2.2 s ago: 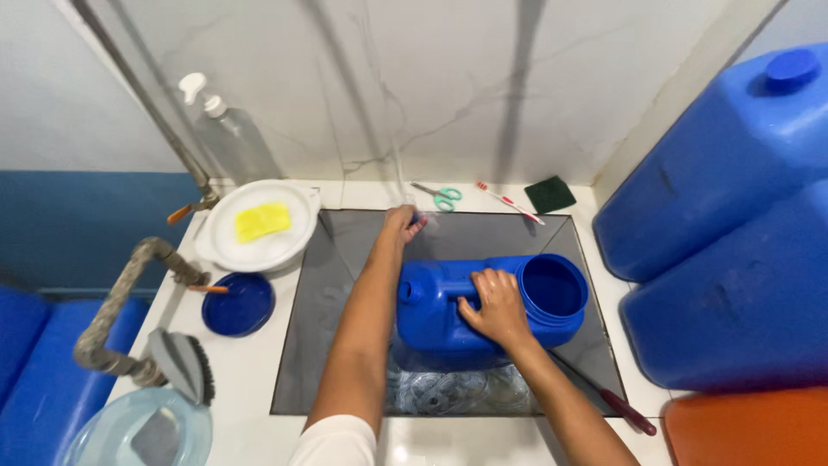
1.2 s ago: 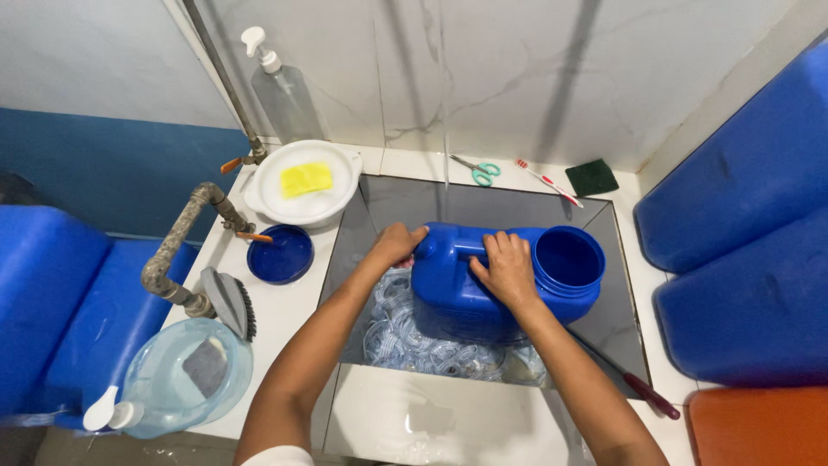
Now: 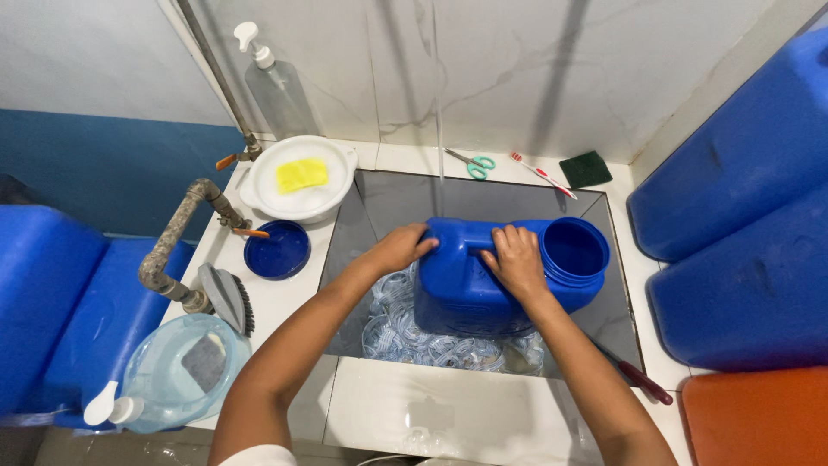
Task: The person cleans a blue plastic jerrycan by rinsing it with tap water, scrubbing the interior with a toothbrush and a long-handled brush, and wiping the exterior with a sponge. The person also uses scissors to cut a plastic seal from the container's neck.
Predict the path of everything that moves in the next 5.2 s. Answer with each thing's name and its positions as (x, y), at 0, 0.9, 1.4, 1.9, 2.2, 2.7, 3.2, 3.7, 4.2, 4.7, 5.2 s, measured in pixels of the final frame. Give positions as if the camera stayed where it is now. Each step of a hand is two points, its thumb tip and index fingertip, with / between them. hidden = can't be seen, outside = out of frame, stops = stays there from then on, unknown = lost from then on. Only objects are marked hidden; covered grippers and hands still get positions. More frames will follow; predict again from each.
blue plastic jerrycan: (498, 278) (514, 288) (531, 317) (506, 311) (506, 311) (506, 311) (506, 311) (512, 310) (461, 274) (460, 274) (472, 269)
small blue spout cap: hidden hidden (463, 316) (463, 316) (463, 316) (463, 316) (463, 316) (420, 270) (382, 230) (382, 229) (389, 237)
large dark blue lid: (277, 249) (277, 249) (277, 249) (356, 221) (429, 193) (433, 192) (427, 150) (435, 140) (429, 127) (421, 150) (535, 210)
left hand: (435, 243)/(432, 226) (454, 282)/(464, 262) (439, 310)/(450, 293) (375, 241)/(373, 236) (410, 179)/(417, 182) (424, 166)/(430, 169) (412, 192)/(418, 181) (497, 315)/(508, 297) (461, 256)/(462, 204) (460, 254)/(466, 207) (467, 246)/(458, 233)
right hand: (483, 253)/(494, 231) (506, 282)/(522, 264) (539, 341)/(526, 315) (444, 160)/(438, 166) (431, 142)/(425, 149) (423, 130)/(417, 138) (443, 187)/(431, 178) (443, 185)/(423, 174) (438, 186)/(422, 173) (436, 165)/(434, 146) (563, 180)/(554, 181)

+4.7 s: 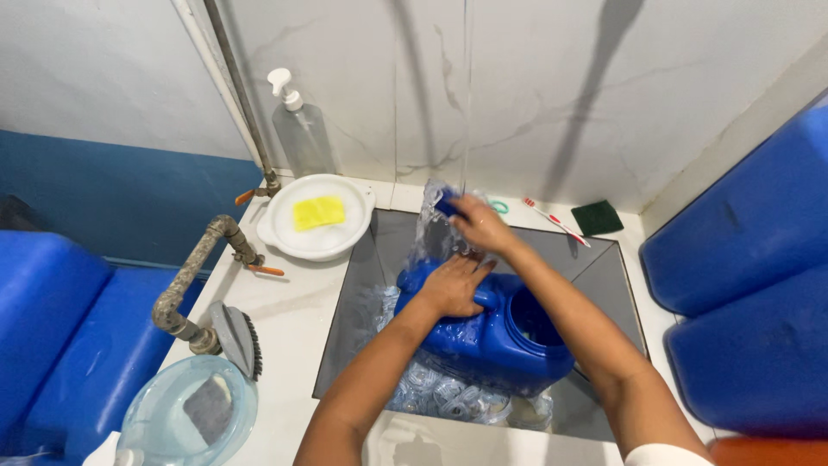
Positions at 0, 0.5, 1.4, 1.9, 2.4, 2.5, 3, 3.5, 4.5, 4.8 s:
blue plastic jerrycan: (481, 330) (493, 324) (495, 315) (496, 322) (509, 324) (504, 323) (504, 314) (495, 316) (481, 324) (461, 323)
small blue spout cap: (405, 280) (410, 288) (420, 283) (425, 280) hidden hidden hidden hidden hidden hidden
large dark blue lid: (448, 203) (558, 268) (567, 272) (561, 287) (583, 279) (574, 277) (570, 245) (569, 260) (523, 252) (458, 246)
left hand: (481, 308)/(489, 261) (488, 300)/(478, 286) (504, 305)/(498, 298) (503, 302)/(496, 293) (517, 306)/(509, 299) (511, 298)/(504, 292) (526, 291)/(516, 280) (512, 289)/(504, 278) (501, 304)/(481, 292) (442, 297)/(427, 285)
right hand: (459, 217)/(457, 198) (585, 239)/(574, 239) (535, 296)/(548, 255) (543, 323)/(533, 276) (537, 291)/(570, 255) (536, 302)/(563, 255) (542, 240)/(575, 233) (553, 260)/(567, 239) (496, 233)/(520, 223) (457, 198)/(453, 206)

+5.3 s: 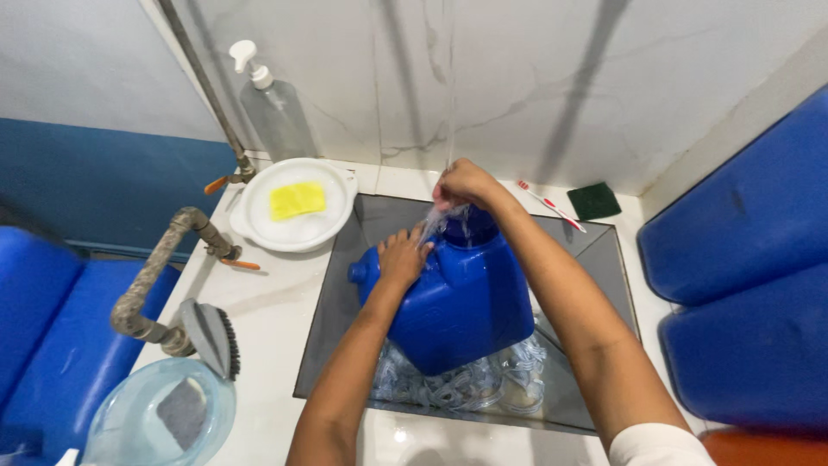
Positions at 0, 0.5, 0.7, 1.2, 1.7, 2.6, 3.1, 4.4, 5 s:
blue plastic jerrycan: (450, 295) (480, 292) (484, 302) (487, 310) (477, 407) hidden outside outside outside
large dark blue lid: (468, 220) (550, 232) (572, 252) (574, 274) (538, 313) hidden hidden outside outside
orange tap valve handle: (216, 185) (216, 185) (221, 183) (239, 181) stops
left hand: (430, 248)/(418, 226) (359, 194)/(357, 190) (278, 176)/(254, 175) (367, 201)/(355, 201) (449, 333)/(440, 320) unknown
right hand: (443, 188)/(437, 194) (466, 245)/(475, 230) (483, 261)/(494, 244) (481, 286)/(490, 264) (619, 286)/(618, 262) outside outside outside outside

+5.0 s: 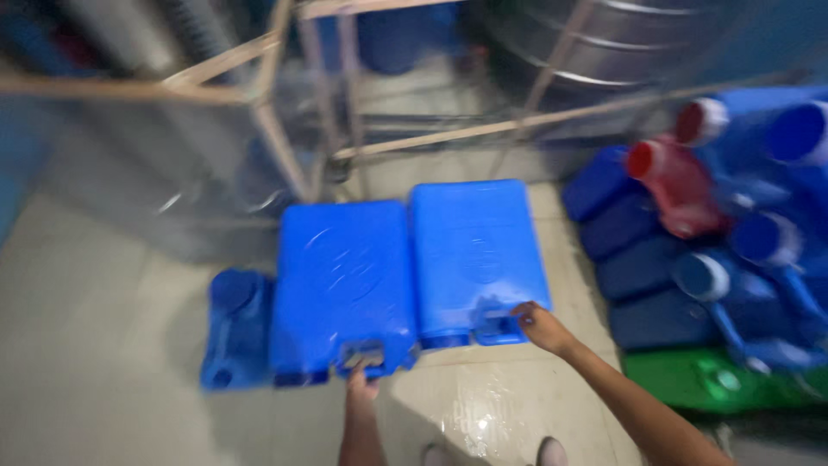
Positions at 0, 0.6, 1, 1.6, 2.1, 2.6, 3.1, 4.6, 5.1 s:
blue plastic jerrycan: (344, 287) (320, 266) (320, 266) (320, 266) hidden hidden hidden hidden hidden
blue jerrycan with black lettering: (807, 193) (807, 193) (807, 193) (728, 154) outside outside outside outside outside
small dark blue cap: (736, 246) (736, 246) (736, 246) (718, 252) outside outside outside outside outside
large bright blue lid with plastic seal: (798, 133) (798, 133) (798, 133) (737, 69) outside hidden outside outside outside
left hand: (353, 343)/(354, 345) (442, 237)/(445, 231) (617, 183)/(607, 186) (748, 162)/(740, 156) unknown
right hand: (523, 320)/(513, 313) (628, 299)/(631, 280) (689, 304)/(699, 287) outside outside outside outside outside outside

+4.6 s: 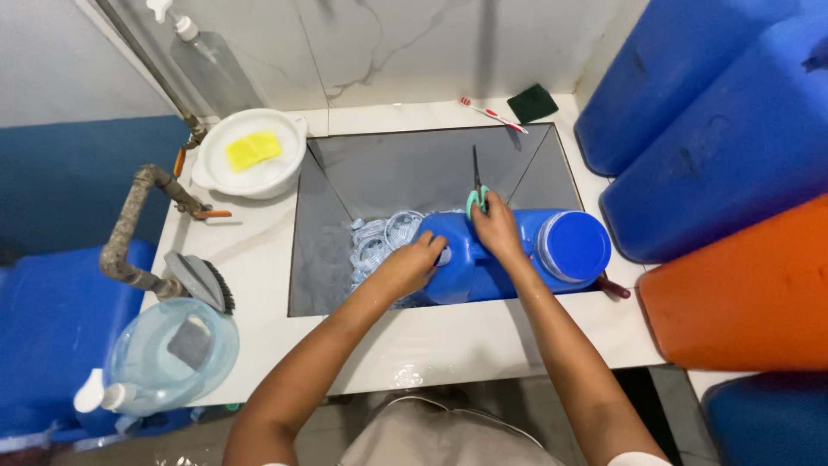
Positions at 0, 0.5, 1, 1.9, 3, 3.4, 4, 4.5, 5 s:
blue jerrycan with black lettering: (511, 256) (499, 265) (484, 275) (484, 275) (447, 270) (382, 278) stops
green-handled scissors: (477, 188) (470, 196) (402, 263) (363, 263) (528, 210) (419, 250) (388, 226) (437, 252) (376, 218)
small dark blue cap: (440, 255) (428, 254) (372, 229) (346, 231) (254, 266) stops
large bright blue lid with plastic seal: (574, 246) (573, 251) (569, 265) (569, 265) (504, 257) (414, 263) (419, 273) (409, 265) (412, 266)
left hand: (442, 268)/(442, 248) (445, 258)/(431, 251) (385, 230)/(385, 222) (360, 235)/(353, 218) (418, 232)/(419, 221) (396, 247)/(400, 232) (393, 288)/(378, 268) (404, 230)/(409, 222) (408, 281)/(380, 269)
right hand: (474, 208)/(483, 204) (471, 210)/(484, 209) (420, 255)/(413, 284) (367, 256)/(371, 281) (522, 224)/(535, 221) (412, 253)/(423, 236) (382, 240)/(391, 237) (422, 259)/(428, 235) (375, 221)/(374, 231)

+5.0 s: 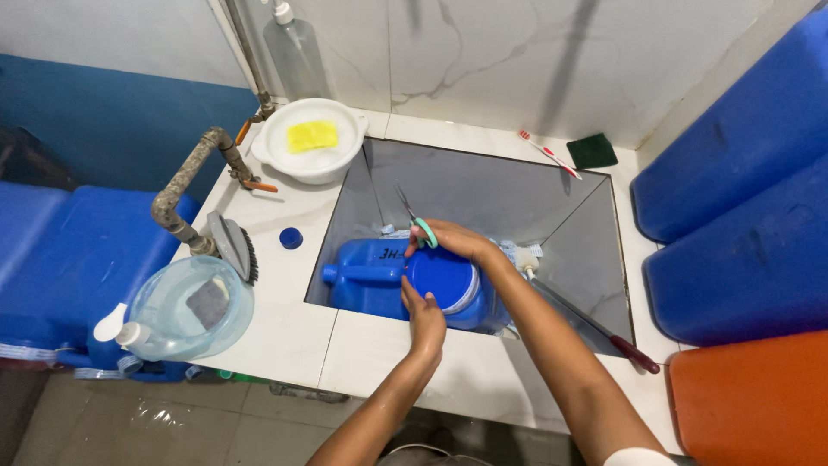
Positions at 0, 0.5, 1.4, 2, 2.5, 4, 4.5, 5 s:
green-handled scissors: (418, 223) (468, 259) (452, 250) (506, 265) (412, 207) (450, 242) (445, 218) (432, 191)
large bright blue lid with plastic seal: (440, 277) (441, 274) (436, 279) (449, 276) (442, 276) (440, 232) (415, 197) (391, 168)
left hand: (429, 292)/(405, 274) (429, 251)/(430, 237) (418, 269)/(411, 251) (446, 243)/(448, 230) (436, 305)/(414, 289) (426, 223)/(417, 205) (408, 181)/(403, 166) (389, 160)/(387, 145)
right hand: (415, 225)/(410, 235) (449, 259)/(456, 246) (436, 249)/(446, 239) (494, 247)/(491, 233) (410, 203)/(407, 213) (465, 231)/(451, 265) (457, 204)/(440, 242) (450, 179)/(430, 217)

